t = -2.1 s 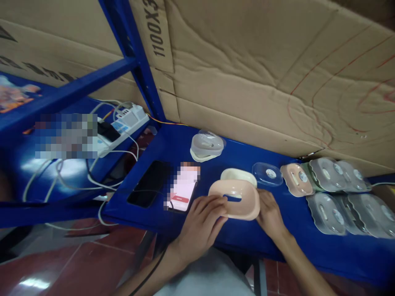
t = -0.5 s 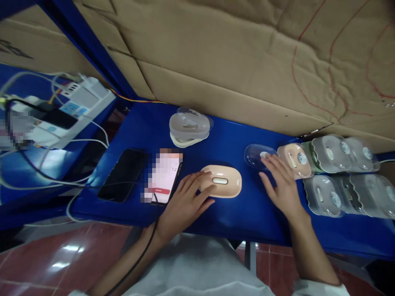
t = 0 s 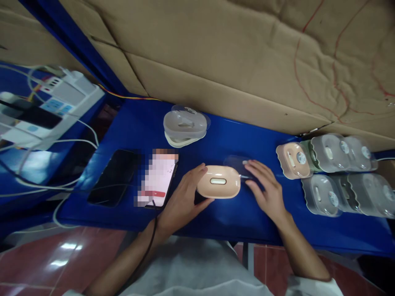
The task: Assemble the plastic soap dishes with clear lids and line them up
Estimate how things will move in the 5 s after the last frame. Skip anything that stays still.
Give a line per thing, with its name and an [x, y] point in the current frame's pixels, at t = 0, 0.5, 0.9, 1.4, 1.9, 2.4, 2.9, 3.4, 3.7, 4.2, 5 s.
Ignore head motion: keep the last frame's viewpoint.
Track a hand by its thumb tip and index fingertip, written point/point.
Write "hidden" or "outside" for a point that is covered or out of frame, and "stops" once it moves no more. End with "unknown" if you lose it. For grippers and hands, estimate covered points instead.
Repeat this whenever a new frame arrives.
peach slotted soap tray: [218, 182] [218, 183] [218, 184] [261, 156] [271, 148] stops
clear lid with sticker: [239, 168] [223, 181] [221, 182] [262, 153] [273, 146] stops
gray slotted soap tray: [185, 125] [185, 125] [185, 125] [185, 125] [185, 125] [185, 125] [187, 126] [186, 125] [196, 136] [226, 181] [232, 190]
cream soap dish base: [181, 141] [181, 141] [181, 141] [181, 141] [181, 141] [181, 141] [181, 141] [184, 142] [195, 150] [196, 150] [200, 152]
clear lid with sticker: [192, 113] [192, 113] [192, 113] [192, 113] [192, 113] [192, 113] [192, 113] [192, 113] [193, 116] [224, 136] [227, 134]
left hand: [211, 196]/[208, 169] [212, 199]/[206, 166] [213, 200]/[209, 168] [209, 193]/[212, 171] [206, 189]/[213, 176] [202, 158]/[197, 131] [189, 146]/[184, 123] [182, 142]/[182, 129] [184, 147]/[189, 142] [211, 187]/[213, 185] [196, 170]/[203, 169]
right hand: [246, 182]/[244, 167] [219, 199]/[215, 187] [224, 199]/[215, 189] [253, 173]/[266, 154] [286, 172]/[303, 156] [290, 188]/[320, 175] [256, 177]/[259, 159] [219, 144]/[218, 123] [204, 135]/[202, 119] [238, 155]/[233, 144] [247, 174]/[240, 168]

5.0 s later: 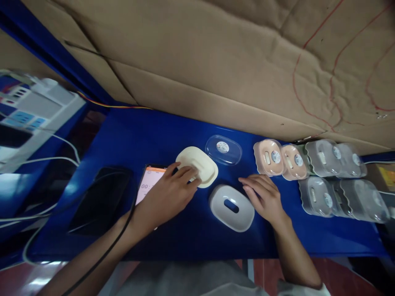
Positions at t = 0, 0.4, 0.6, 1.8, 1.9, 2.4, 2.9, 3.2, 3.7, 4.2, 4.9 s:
gray slotted soap tray: [232, 207] [236, 215] [233, 206] [224, 186] [223, 185] [222, 187] [215, 191] [216, 186] [216, 188] [215, 188] [242, 210]
cream soap dish base: [197, 166] [208, 176] [204, 169] [215, 199] hidden hidden hidden hidden hidden hidden hidden
clear lid with sticker: [223, 150] [223, 150] [223, 150] [223, 150] [223, 150] [223, 150] [230, 153] [220, 180] [216, 185] [215, 186] [245, 209]
left hand: [193, 187]/[201, 184] [197, 194]/[218, 189] [196, 186]/[209, 178] [202, 193]/[222, 181] [202, 195]/[219, 183] [205, 197]/[215, 188] [202, 203]/[210, 191] [210, 198]/[213, 162] [210, 200]/[213, 170] [205, 198]/[214, 172] [215, 213]/[227, 183]
right hand: [247, 189]/[239, 183] [231, 210]/[236, 210] [228, 215]/[229, 199] [219, 209]/[213, 189] [220, 208]/[210, 192] [226, 206]/[216, 193] [230, 164]/[233, 146] [228, 195]/[227, 176] [220, 202]/[216, 187] [223, 202]/[221, 185] [239, 224]/[247, 196]

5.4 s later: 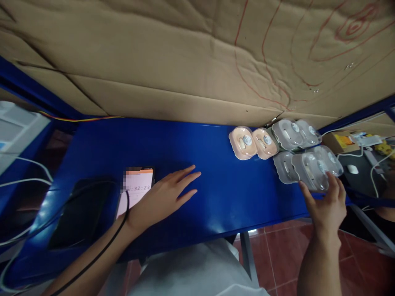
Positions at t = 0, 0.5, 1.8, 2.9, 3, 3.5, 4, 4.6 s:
peach slotted soap tray: [243, 142] [243, 142] [208, 174] [221, 151] [220, 151] [222, 149] [199, 165] [198, 174]
cream soap dish base: hidden hidden hidden [201, 180] [197, 176] [191, 168] [191, 180] hidden
clear lid with sticker: [244, 141] [244, 141] [212, 150] [219, 132] [219, 132] [219, 132] [219, 132] [219, 148]
gray slotted soap tray: [310, 173] [300, 165] stops
clear lid with sticker: [312, 170] [302, 163] stops
left hand: [195, 190]/[201, 173] [194, 189]/[199, 177] [193, 192]/[201, 177] [190, 195]/[189, 192] [188, 192]/[187, 189] [181, 179]/[189, 170] [185, 179]/[193, 170] [184, 187]/[192, 170]
right hand: [300, 181]/[330, 171] [290, 175]/[323, 164] [220, 167]/[213, 154] [217, 165]/[210, 156] [220, 163]/[213, 154] [222, 165]/[215, 155] [209, 181]/[192, 176] [222, 161]/[224, 143]

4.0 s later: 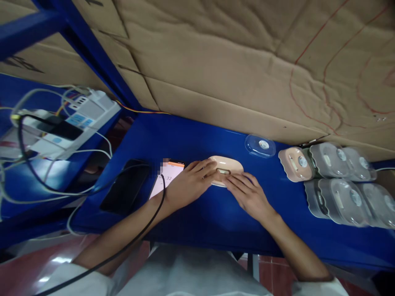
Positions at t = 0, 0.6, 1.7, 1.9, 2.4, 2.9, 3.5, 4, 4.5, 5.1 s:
peach slotted soap tray: [224, 170] [222, 179] [221, 177] [222, 179] [222, 177] [230, 168] [216, 164] [219, 168] [211, 140] [213, 142]
clear lid with sticker: [260, 146] [250, 159] [222, 176] [222, 178] [225, 175] [234, 168] [213, 143] [212, 143] hidden hidden
peach slotted soap tray: [296, 164] [296, 164] [296, 164] [296, 164] [286, 159] [264, 158] [255, 163] [258, 168] [264, 146] [271, 154]
clear lid with sticker: [297, 162] [297, 162] [297, 162] [297, 162] [288, 158] [266, 156] [260, 146] [259, 147] hidden hidden
left hand: [211, 181]/[220, 174] [208, 189]/[220, 175] [211, 190]/[221, 169] [210, 192]/[217, 173] [212, 188]/[220, 170] [218, 174]/[229, 161] [205, 151]/[205, 138] [219, 183]/[224, 177] [211, 153]/[214, 149] [217, 194]/[221, 181]
right hand: [232, 189]/[219, 181] [248, 172]/[253, 155] [223, 195]/[225, 172] [248, 188]/[252, 162] [275, 169]/[284, 155] [266, 171]/[268, 155] [265, 158]/[260, 148] [251, 177]/[246, 167] [258, 158]/[253, 150] [249, 187]/[248, 173]

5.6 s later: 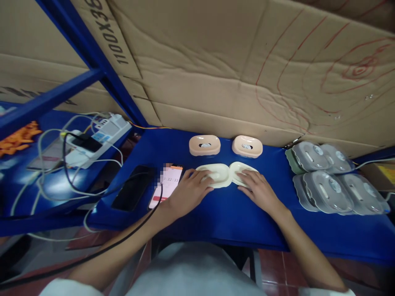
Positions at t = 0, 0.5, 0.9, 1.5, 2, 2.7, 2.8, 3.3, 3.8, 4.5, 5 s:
cream soap dish base: [214, 175] [203, 138] [202, 134] stops
gray slotted soap tray: [325, 192] [325, 192] [325, 192] [321, 187] [226, 199] [216, 198] [215, 197] [209, 197] [261, 179] [268, 165] [268, 165]
cream soap dish base: hidden hidden hidden hidden hidden hidden hidden hidden [207, 206] [213, 172] [210, 161]
clear lid with sticker: [329, 189] [329, 189] [329, 189] [324, 185] [229, 198] [245, 179] [247, 175] stops
cream soap dish base: [244, 173] [248, 149] [247, 143] stops
gray slotted soap tray: [301, 192] [301, 192] [301, 192] [301, 192] [301, 192] [301, 192] [301, 192] [301, 192] [301, 192] [308, 187] [298, 200]
clear lid with sticker: hidden hidden hidden hidden [307, 185] [307, 185] [307, 185] [307, 185] [307, 185] [311, 185] [306, 200]
left hand: [211, 187]/[212, 184] [201, 147]/[205, 143] [205, 188]/[214, 175] [226, 223]/[236, 219] [227, 221]/[214, 182] [220, 217]/[203, 186] [219, 216]/[202, 185] [216, 222]/[202, 184] [210, 229]/[208, 194] [210, 184]/[204, 169] [239, 218]/[234, 187]
right hand: [240, 186]/[236, 175] [247, 164]/[243, 158] [255, 158]/[253, 145] [310, 193]/[335, 180] [233, 225]/[239, 189] [244, 194]/[247, 173] [247, 190]/[249, 170] [218, 222]/[211, 200] [266, 201]/[263, 189] [298, 187]/[314, 177] [293, 215]/[311, 202]

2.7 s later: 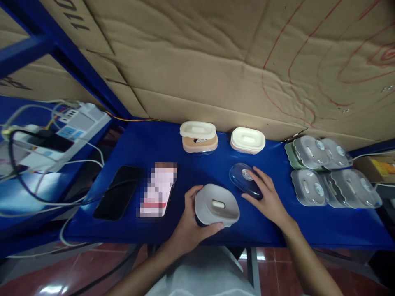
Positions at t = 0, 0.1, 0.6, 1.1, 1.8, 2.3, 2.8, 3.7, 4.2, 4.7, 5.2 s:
gray slotted soap tray: [217, 206] [215, 205] [209, 207] [266, 182] [274, 168] stops
cream soap dish base: hidden hidden hidden [207, 218] [212, 175] [209, 164] stops
gray slotted soap tray: [309, 187] [309, 187] [309, 187] [309, 187] [310, 186] [302, 200] [211, 213] [234, 151] [227, 156] stops
clear lid with sticker: [312, 186] [312, 186] [312, 186] [312, 186] [312, 185] [308, 201] [231, 179] [240, 170] [244, 165] stops
gray slotted soap tray: [349, 188] [349, 188] [349, 188] [349, 188] [349, 188] [349, 188] [349, 188] [349, 188] [346, 186] [335, 190] [245, 214]
clear lid with sticker: [352, 186] [352, 186] [352, 186] [352, 186] [352, 186] [352, 186] [352, 186] [352, 186] [349, 183] [337, 188] [252, 212]
left hand: [221, 224]/[201, 189] [219, 222]/[199, 188] [216, 230]/[200, 186] [209, 234]/[206, 198] [208, 186]/[201, 169] [240, 223]/[235, 189] [215, 223]/[193, 188] [216, 195]/[204, 169] [211, 187]/[205, 165] [215, 197]/[217, 182] [252, 247]/[231, 186]
right hand: [244, 194]/[247, 172] [246, 190]/[249, 168] [218, 230]/[210, 206] [268, 203]/[265, 190] [298, 186]/[315, 175] [293, 215]/[311, 201] [234, 195]/[234, 175] [240, 164]/[232, 155] [312, 176]/[333, 164] [325, 192]/[349, 183] [258, 240]/[264, 194]

